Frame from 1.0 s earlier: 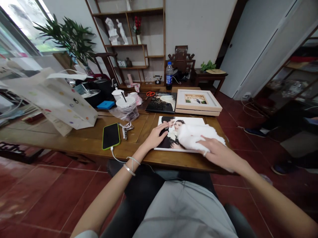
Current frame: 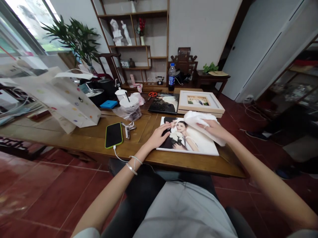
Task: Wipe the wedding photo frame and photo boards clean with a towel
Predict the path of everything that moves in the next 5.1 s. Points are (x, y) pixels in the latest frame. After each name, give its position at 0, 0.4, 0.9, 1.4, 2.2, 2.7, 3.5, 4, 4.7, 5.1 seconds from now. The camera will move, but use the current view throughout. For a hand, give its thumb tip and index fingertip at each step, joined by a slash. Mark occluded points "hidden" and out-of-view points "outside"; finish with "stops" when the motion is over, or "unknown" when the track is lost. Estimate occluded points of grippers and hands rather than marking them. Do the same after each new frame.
white towel: (203, 126) (202, 126) (192, 126) (210, 131) (196, 137) (210, 133) (185, 151) (219, 105) (206, 140) (202, 133)
right hand: (198, 124)/(194, 121) (198, 129)/(191, 127) (191, 134)/(183, 131) (209, 137)/(200, 132) (199, 149)/(188, 144) (205, 133)/(197, 131) (194, 168)/(185, 168) (225, 123)/(216, 122) (208, 153)/(198, 152) (205, 146)/(194, 142)

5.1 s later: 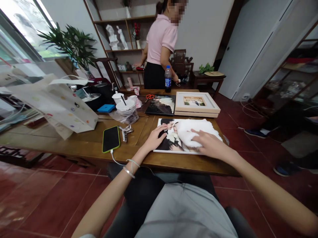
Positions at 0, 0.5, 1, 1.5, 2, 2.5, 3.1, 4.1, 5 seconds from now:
white towel: (198, 134) (201, 136) (195, 138) (193, 128) (192, 142) (190, 138) (188, 134) (188, 142) (182, 147)
right hand: (201, 146)/(191, 143) (200, 150)/(191, 146) (194, 149)/(183, 144) (187, 136)/(180, 133) (195, 157)/(185, 154) unknown

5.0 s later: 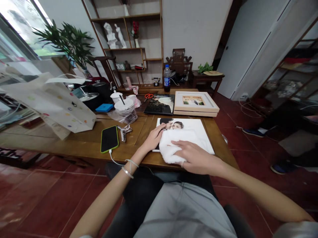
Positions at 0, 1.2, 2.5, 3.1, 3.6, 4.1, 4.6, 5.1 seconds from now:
white towel: (181, 147) (187, 150) (203, 124) (194, 127) (208, 130) (186, 136) (215, 138) (179, 139)
left hand: (164, 130)/(168, 125) (166, 132)/(169, 128) (166, 133)/(170, 128) (166, 133)/(170, 129) (166, 133)/(170, 129) (165, 133)/(169, 128) (165, 134)/(166, 124) (152, 124)/(152, 121)
right hand: (180, 161)/(172, 158) (206, 160)/(201, 163) (203, 130)/(194, 128) (198, 137)/(188, 134) (210, 141)/(198, 136) (184, 152)/(174, 148) (219, 151)/(208, 148) (169, 159)/(169, 154)

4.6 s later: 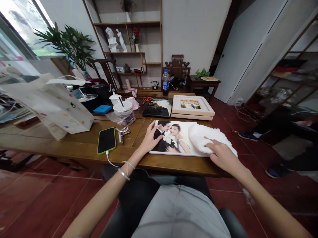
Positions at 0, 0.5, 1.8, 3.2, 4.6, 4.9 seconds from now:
white towel: (210, 140) (176, 141) hidden (200, 125) (193, 128) (198, 152)
left hand: (162, 136)/(163, 126) (149, 126)/(150, 122) (153, 124)/(154, 127) (162, 134)/(161, 128) (158, 133)/(160, 127) (159, 133)/(161, 127)
right hand: (214, 153)/(203, 150) (166, 160)/(165, 155) unknown

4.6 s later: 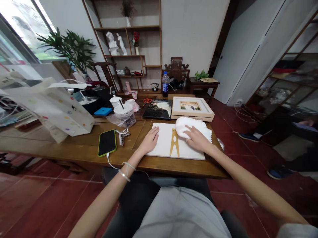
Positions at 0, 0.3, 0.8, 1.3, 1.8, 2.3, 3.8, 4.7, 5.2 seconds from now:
white towel: (193, 130) (198, 153) (190, 131) (187, 150) (181, 131) (183, 142) (173, 127) (202, 132) (174, 127)
right hand: (188, 139)/(182, 135) (198, 168)/(185, 165) (181, 135)/(176, 134) (184, 168)/(175, 165) (176, 140)/(170, 138) (178, 155)/(170, 153) (170, 134)/(166, 134) (198, 131)/(194, 132) (169, 133)/(165, 133)

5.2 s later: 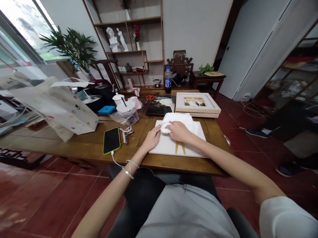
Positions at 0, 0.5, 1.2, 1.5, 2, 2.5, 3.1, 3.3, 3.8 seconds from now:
white towel: (178, 124) (177, 141) (206, 135) (209, 154) (198, 130) (199, 136) (200, 149) (194, 134) (190, 139)
right hand: (173, 131)/(169, 131) (165, 152)/(164, 150) (204, 145)/(196, 143) (207, 169)/(198, 169) (197, 136)/(189, 136) (197, 145)/(189, 144) (193, 146)/(189, 148) (184, 133)/(182, 133) (193, 153)/(181, 154)

